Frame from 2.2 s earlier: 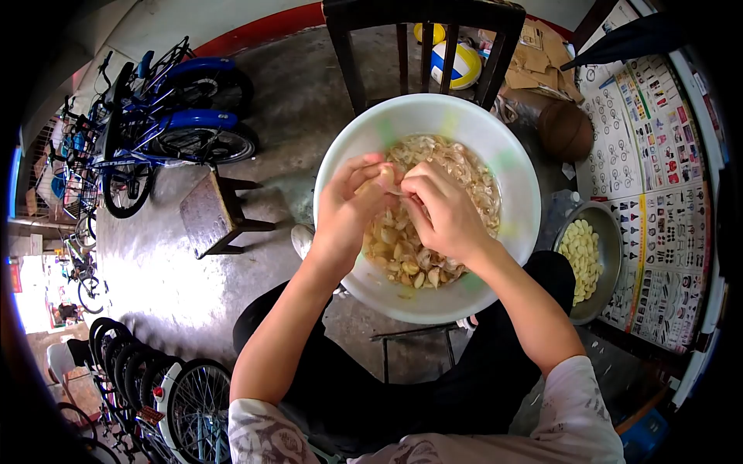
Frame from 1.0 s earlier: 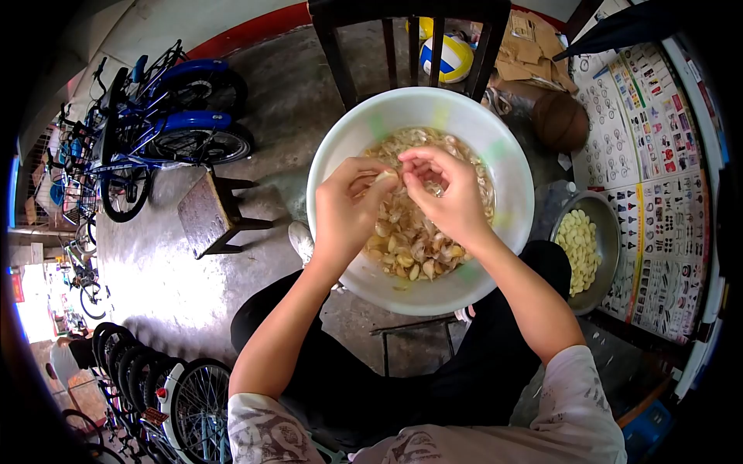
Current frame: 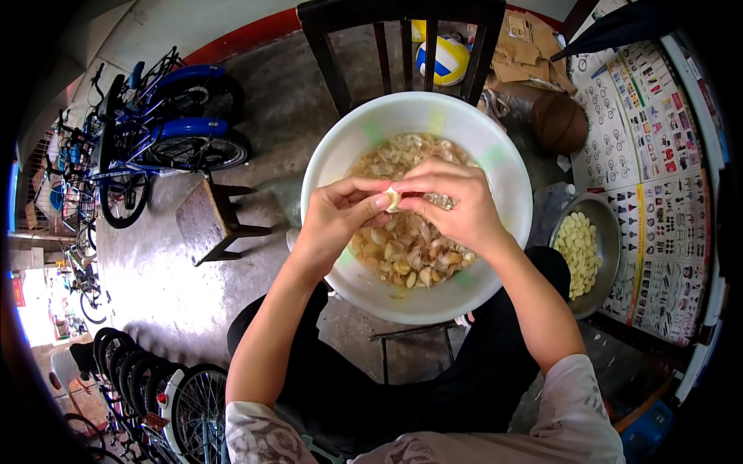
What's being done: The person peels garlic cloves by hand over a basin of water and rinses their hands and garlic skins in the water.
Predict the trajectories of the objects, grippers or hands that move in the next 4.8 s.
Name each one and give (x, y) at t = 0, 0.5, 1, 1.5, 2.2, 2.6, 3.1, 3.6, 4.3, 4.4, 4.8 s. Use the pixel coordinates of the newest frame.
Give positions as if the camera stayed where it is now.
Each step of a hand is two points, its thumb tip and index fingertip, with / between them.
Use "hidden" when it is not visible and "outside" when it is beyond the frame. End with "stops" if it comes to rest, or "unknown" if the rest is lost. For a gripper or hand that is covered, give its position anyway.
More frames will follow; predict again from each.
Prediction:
pale garlic clove: (392, 200) (391, 201) (377, 182) (386, 195) (391, 210) (371, 188) (387, 192) (387, 199) (386, 186) (384, 187) (377, 183)
left hand: (386, 195)/(391, 186) (386, 201)/(388, 179) (363, 179)/(372, 167) (388, 204)/(389, 179) (390, 220)/(393, 198) (359, 182)/(368, 173) (374, 194)/(377, 183) (377, 200)/(373, 196) (372, 194)/(372, 182) (377, 193)/(376, 180) (367, 186)/(371, 166)
right hand: (401, 202)/(401, 190) (403, 197)/(399, 190) (399, 213)/(400, 207) (403, 195)/(388, 176) (404, 212)/(403, 204) (403, 206)/(406, 200) (387, 208)/(383, 181) (372, 218)/(382, 188) (394, 182)/(385, 177) (396, 180)/(387, 178) (392, 191)/(393, 189)

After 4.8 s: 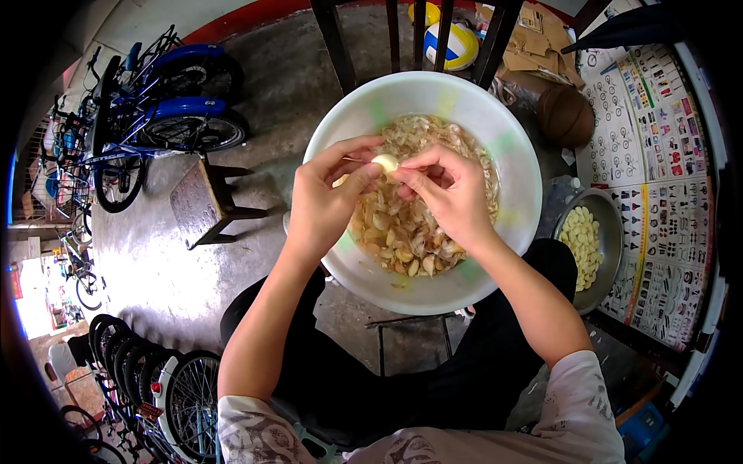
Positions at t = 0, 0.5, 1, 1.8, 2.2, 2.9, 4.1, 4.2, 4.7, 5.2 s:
pale garlic clove: (385, 164) (381, 169) (371, 170) hidden hidden hidden hidden hidden hidden hidden
small yellowish garlic clove: hidden hidden hidden hidden hidden hidden hidden hidden (381, 167) (368, 149)
left hand: (374, 167)/(379, 146) (373, 167)/(387, 156) (378, 173)/(387, 156) (373, 195)/(380, 187) (379, 200)/(378, 197) (397, 184)/(401, 157) (381, 170)/(378, 161) (375, 169)/(375, 158) (379, 178)/(379, 162) (373, 154)/(375, 146)
right hand: (401, 173)/(402, 171) (408, 165)/(409, 163) (409, 162)/(406, 157) (436, 169)/(428, 160) (414, 169)/(412, 166) (394, 166)/(391, 157) (389, 225)/(391, 226) (384, 207)/(388, 212) (389, 170)/(384, 171) (399, 173)/(399, 171)

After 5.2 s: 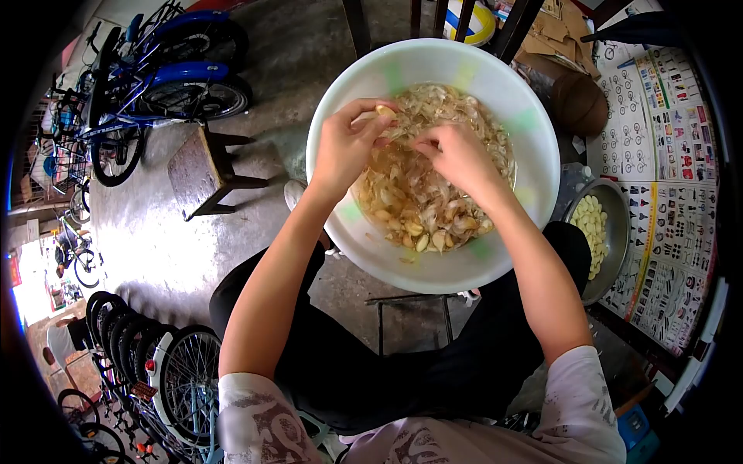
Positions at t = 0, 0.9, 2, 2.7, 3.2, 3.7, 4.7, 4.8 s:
pale garlic clove: hidden (442, 139) (449, 133) (449, 129) (449, 128) (455, 125) (451, 126) (449, 129)
small yellowish garlic clove: (384, 113) (403, 136) (404, 128) (400, 127) (395, 126) (407, 123) (406, 122) (394, 113)
left hand: (390, 117)/(392, 110) (407, 145)/(405, 139) (416, 144)/(406, 120) (415, 147)/(405, 120) (412, 146)/(395, 105) (414, 139)/(410, 117) (406, 133)/(407, 121) (394, 119)/(395, 113)
right hand: (415, 141)/(414, 140) (417, 138)/(419, 135) (416, 129)/(414, 119) (414, 133)/(416, 122) (409, 133)/(410, 124) (415, 126)/(417, 118) (414, 123)/(411, 118) (414, 122)/(408, 121)

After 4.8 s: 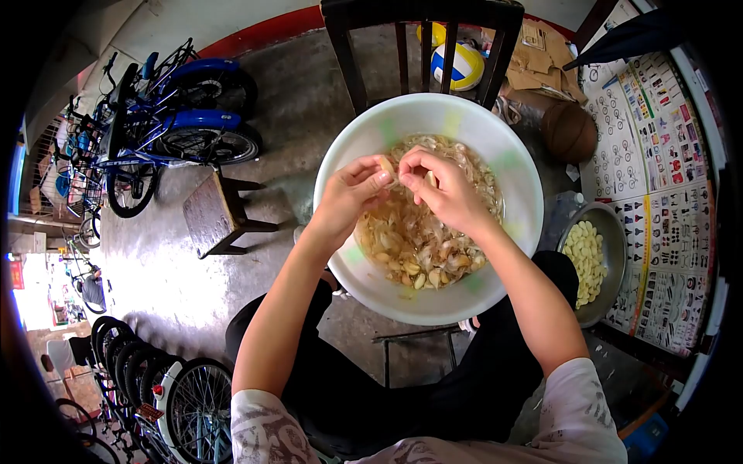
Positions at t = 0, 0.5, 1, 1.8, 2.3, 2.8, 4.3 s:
small yellowish garlic clove: (387, 167) (390, 182) (396, 180) (382, 163) (394, 181) (386, 169) (372, 159)
left hand: (386, 173)/(388, 167) (397, 189)/(385, 176) (396, 194)/(397, 173) (379, 169)/(386, 161) (403, 192)/(391, 176) (392, 175)/(386, 163) (362, 157)/(372, 157)
right hand: (402, 175)/(397, 175) (396, 187)/(396, 177) (404, 183)/(408, 176) (403, 177)/(408, 171) (400, 182)/(399, 173) (404, 176)/(409, 172) (421, 200)/(423, 188)

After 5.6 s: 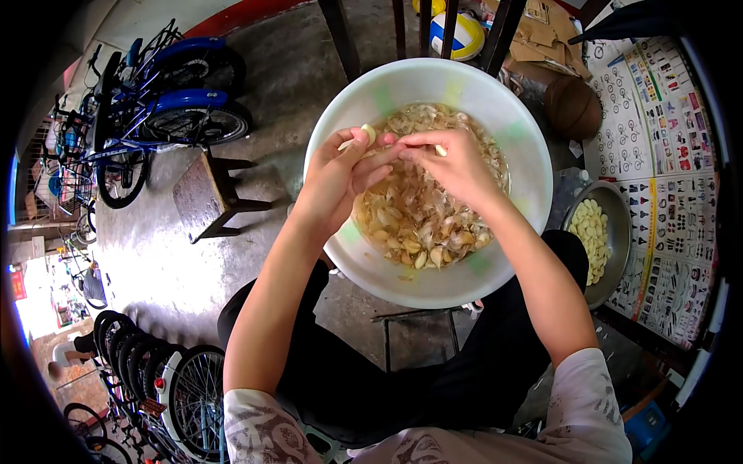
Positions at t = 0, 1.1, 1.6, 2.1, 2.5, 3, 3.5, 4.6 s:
pale garlic clove: (441, 150) (419, 164) hidden hidden hidden hidden hidden hidden
left hand: (360, 132)/(369, 132) (390, 167)/(395, 154) (382, 137)/(389, 109) (351, 133)/(381, 111) (395, 172)/(405, 148) (417, 161)/(412, 114) (397, 189)/(413, 144) (401, 198)/(424, 137)
right hand: (405, 153)/(400, 143) (405, 140)/(401, 155) (440, 127)/(421, 129) (592, 248)/(592, 251) (513, 205)/(507, 192) (427, 156)/(431, 118) (431, 187)/(420, 145) (433, 186)/(418, 152)

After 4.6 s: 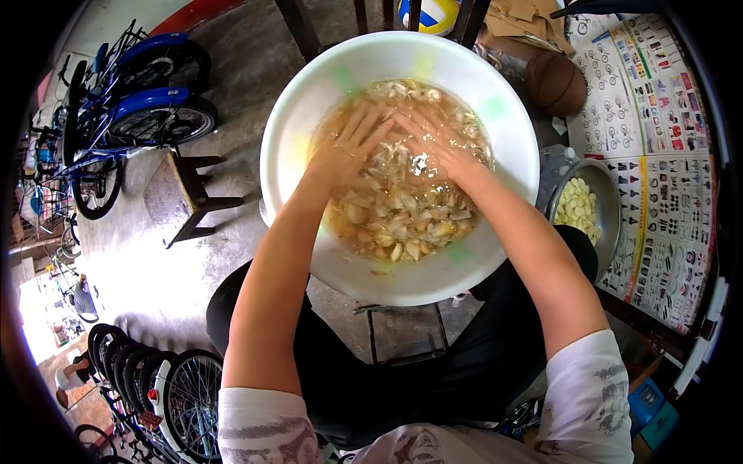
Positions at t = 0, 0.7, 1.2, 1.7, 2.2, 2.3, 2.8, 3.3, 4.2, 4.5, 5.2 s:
clump of wet garlic skins: hidden hidden hidden hidden hidden hidden hidden (410, 115) (417, 119) (411, 115) (399, 102)
left hand: (371, 185)/(392, 118) (375, 183)/(391, 131) (371, 177)/(394, 121) (381, 168)/(393, 117) (380, 161)/(388, 118) (379, 164)/(390, 120) (383, 165)/(385, 128) (386, 159)/(386, 119) (393, 129)/(394, 106) (401, 122)/(401, 103) (370, 76)/(369, 71)
right hand: (406, 170)/(388, 135) (405, 164)/(393, 124) (417, 129)/(390, 101) (407, 147)/(397, 111) (415, 138)/(396, 111) (412, 129)/(392, 108) (409, 129)/(400, 120) (420, 126)/(410, 94) (419, 128)/(414, 128) (414, 127)/(402, 126) (411, 112)/(399, 102)

